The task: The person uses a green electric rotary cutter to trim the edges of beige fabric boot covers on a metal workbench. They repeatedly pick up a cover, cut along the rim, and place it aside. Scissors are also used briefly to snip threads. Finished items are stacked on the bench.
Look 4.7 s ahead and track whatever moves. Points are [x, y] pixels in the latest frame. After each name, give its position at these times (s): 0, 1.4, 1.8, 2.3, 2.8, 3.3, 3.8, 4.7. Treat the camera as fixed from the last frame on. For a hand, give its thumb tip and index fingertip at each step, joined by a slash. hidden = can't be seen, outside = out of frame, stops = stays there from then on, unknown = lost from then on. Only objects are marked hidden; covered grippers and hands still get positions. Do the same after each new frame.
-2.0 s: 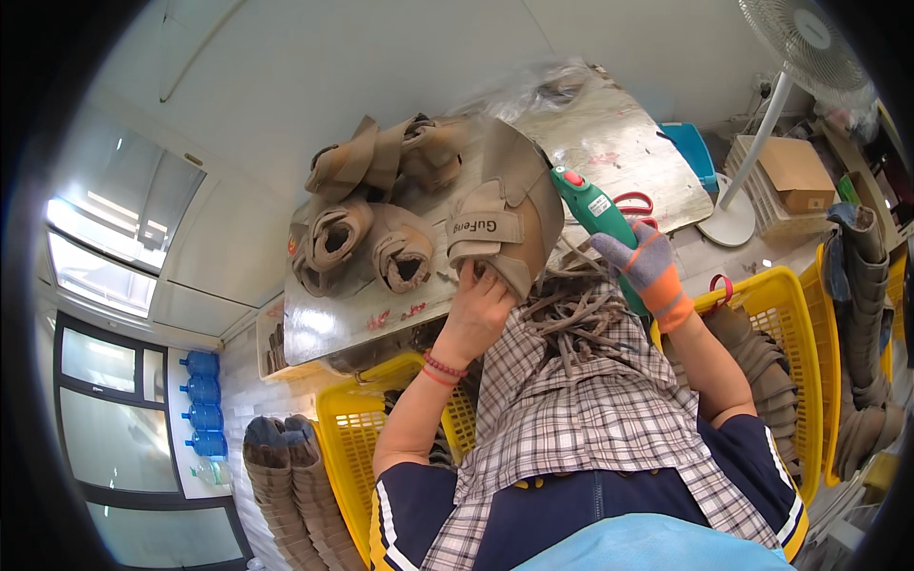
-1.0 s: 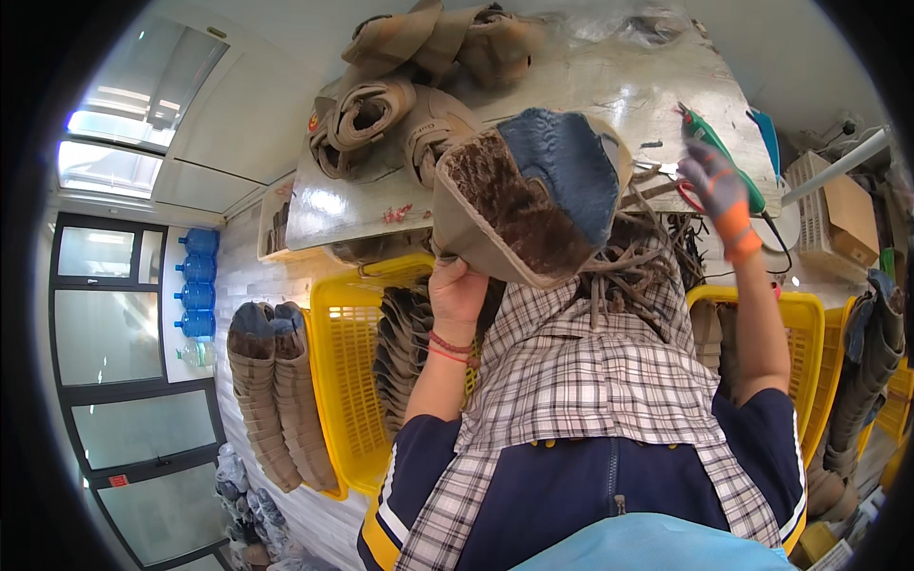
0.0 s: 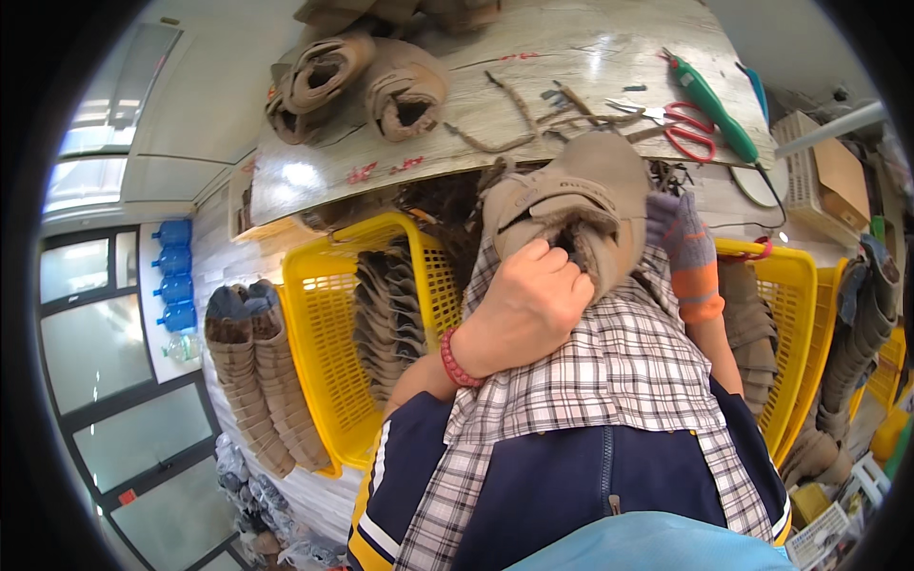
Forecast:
beige fur-lined boot cover: [568, 214] [635, 185] [715, 193] [756, 218] [697, 125] [562, 86] [568, 74] [551, 63]
beige fur-lined boot cover: [406, 90] [399, 83] [475, 99] [554, 228] [558, 85] hidden hidden hidden
left hand: [577, 299]/[562, 301] [441, 128]/[428, 116] [485, 146]/[487, 140] [479, 215]/[493, 205] [554, 139]/[564, 127] [494, 76]/[489, 63] [537, 69]/[525, 61] [379, 81]/[345, 77]
right hand: [677, 198]/[646, 195] [675, 227]/[665, 194] [750, 233]/[743, 203] [763, 261]/[774, 245] [762, 165]/[735, 132] [607, 65]/[591, 65] [604, 51]/[594, 59] [626, 44]/[643, 45]

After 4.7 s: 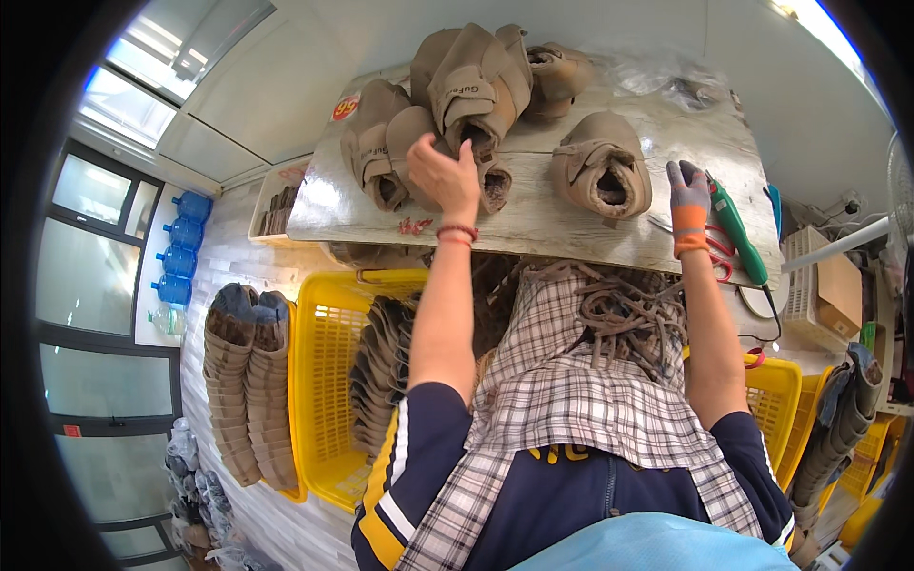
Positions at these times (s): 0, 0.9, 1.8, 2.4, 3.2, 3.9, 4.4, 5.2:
red-handled scissors: [714, 251] [714, 251] [714, 251] [714, 251] [701, 236] [697, 240] [678, 311] [556, 318]
beige fur-lined boot cover: [471, 97] [609, 149] [597, 151] [609, 149] [615, 149] [568, 157] [525, 229] [500, 327]
left hand: [462, 145]/[436, 131] [585, 165]/[596, 114] [607, 137]/[622, 129] [587, 130]/[597, 108] [595, 111]/[603, 106] [527, 162]/[526, 131] [451, 250]/[470, 235] [469, 348]/[471, 340]
right hand: [668, 162]/[680, 164] [640, 172]/[636, 135] [624, 139]/[620, 127] [723, 222]/[740, 208] [698, 252]/[702, 234] [696, 243]/[709, 238] [650, 306]/[667, 277] [559, 330]/[564, 318]

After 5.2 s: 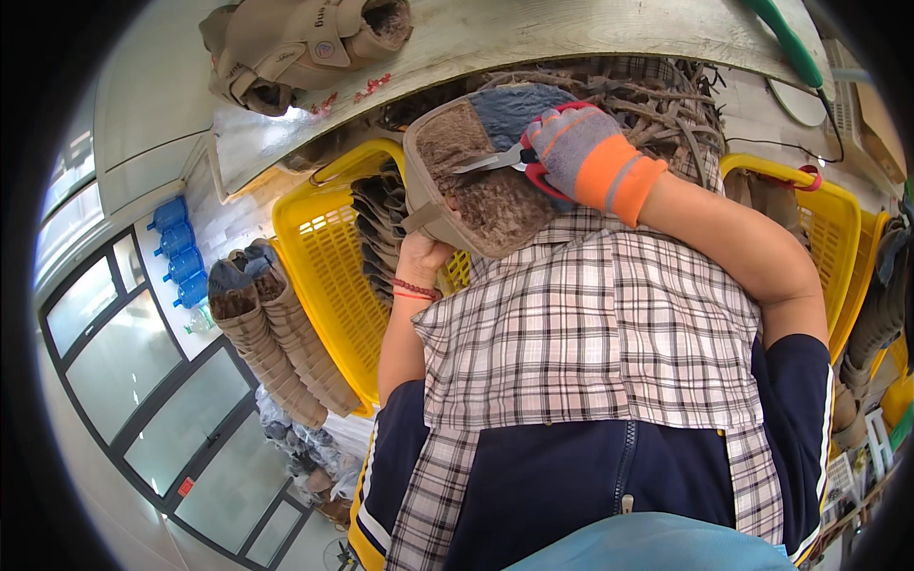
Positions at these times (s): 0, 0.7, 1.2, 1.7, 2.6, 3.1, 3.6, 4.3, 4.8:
red-handled scissors: [520, 157] [516, 188] [504, 182] [541, 161] outside [753, 39] stops
beige fur-lined boot cover: outside outside outside outside outside outside outside outside [606, 5]
beige fur-lined boot cover: hidden hidden hidden hidden hidden hidden outside outside [706, 8]
beige fur-lined boot cover: [483, 168] [483, 180] [483, 175] [484, 174] [466, 163] outside outside outside [529, 6]
beige fur-lined boot cover: [326, 31] [326, 31] [326, 31] [326, 31] [326, 31] [326, 31] [326, 31] [320, 21] [294, 45]
left hand: [447, 211]/[449, 199] [441, 227]/[437, 207] [438, 219]/[437, 200] [440, 217]/[440, 199] [392, 176]/[398, 151] unknown
right hand: [541, 164]/[545, 146] [538, 194]/[543, 169] [530, 182]/[531, 171] [566, 167]/[568, 147] [694, 2]/outside outside outside [633, 6]/outside [585, 2]/outside

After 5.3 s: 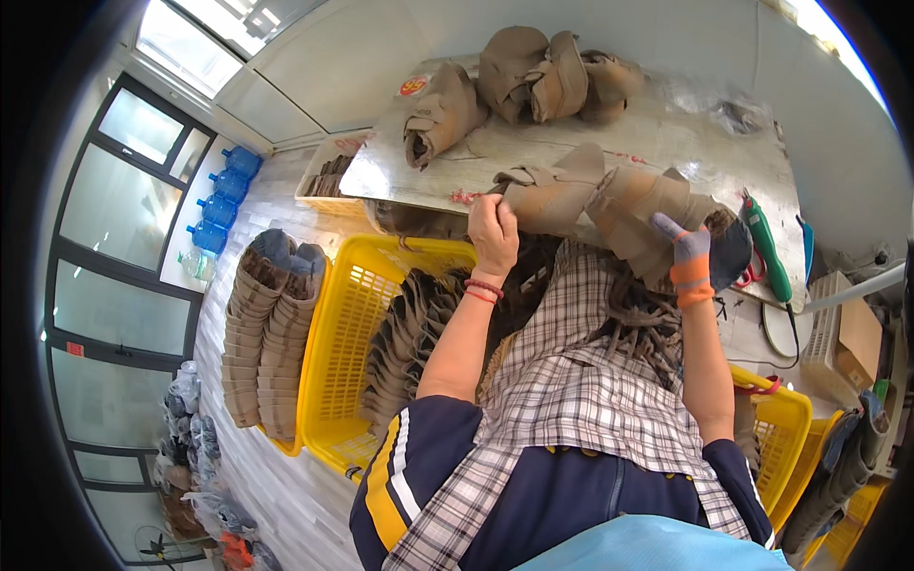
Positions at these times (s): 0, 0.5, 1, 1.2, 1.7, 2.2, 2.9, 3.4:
beige fur-lined boot cover: [661, 226] [663, 224] [663, 218] [640, 221] hidden hidden hidden hidden
beige fur-lined boot cover: [714, 243] [722, 242] [731, 236] [707, 226] hidden hidden hidden hidden
beige fur-lined boot cover: [628, 214] [629, 210] [615, 204] [595, 215] hidden hidden hidden hidden
beige fur-lined boot cover: [550, 196] [486, 171] [513, 183] [538, 205] [662, 203] [681, 210] [677, 210] [664, 217]
beige fur-lined boot cover: [443, 114] [443, 114] [443, 114] [443, 114] [443, 114] [443, 114] [443, 114] [363, 130]
left hand: [510, 203]/[501, 198] [431, 194]/[444, 188] [452, 191]/[466, 192] [500, 182]/[502, 199] [663, 247]/[573, 158] [676, 259]/[616, 158] [472, 156]/[453, 144] [334, 171]/[340, 167]
right hand: [658, 217]/[662, 206] [653, 216]/[661, 203] [621, 224]/[631, 204] [617, 230]/[623, 209] [696, 250]/[699, 215] [709, 251]/[699, 217] [716, 240]/[709, 213] [694, 229]/[696, 205]

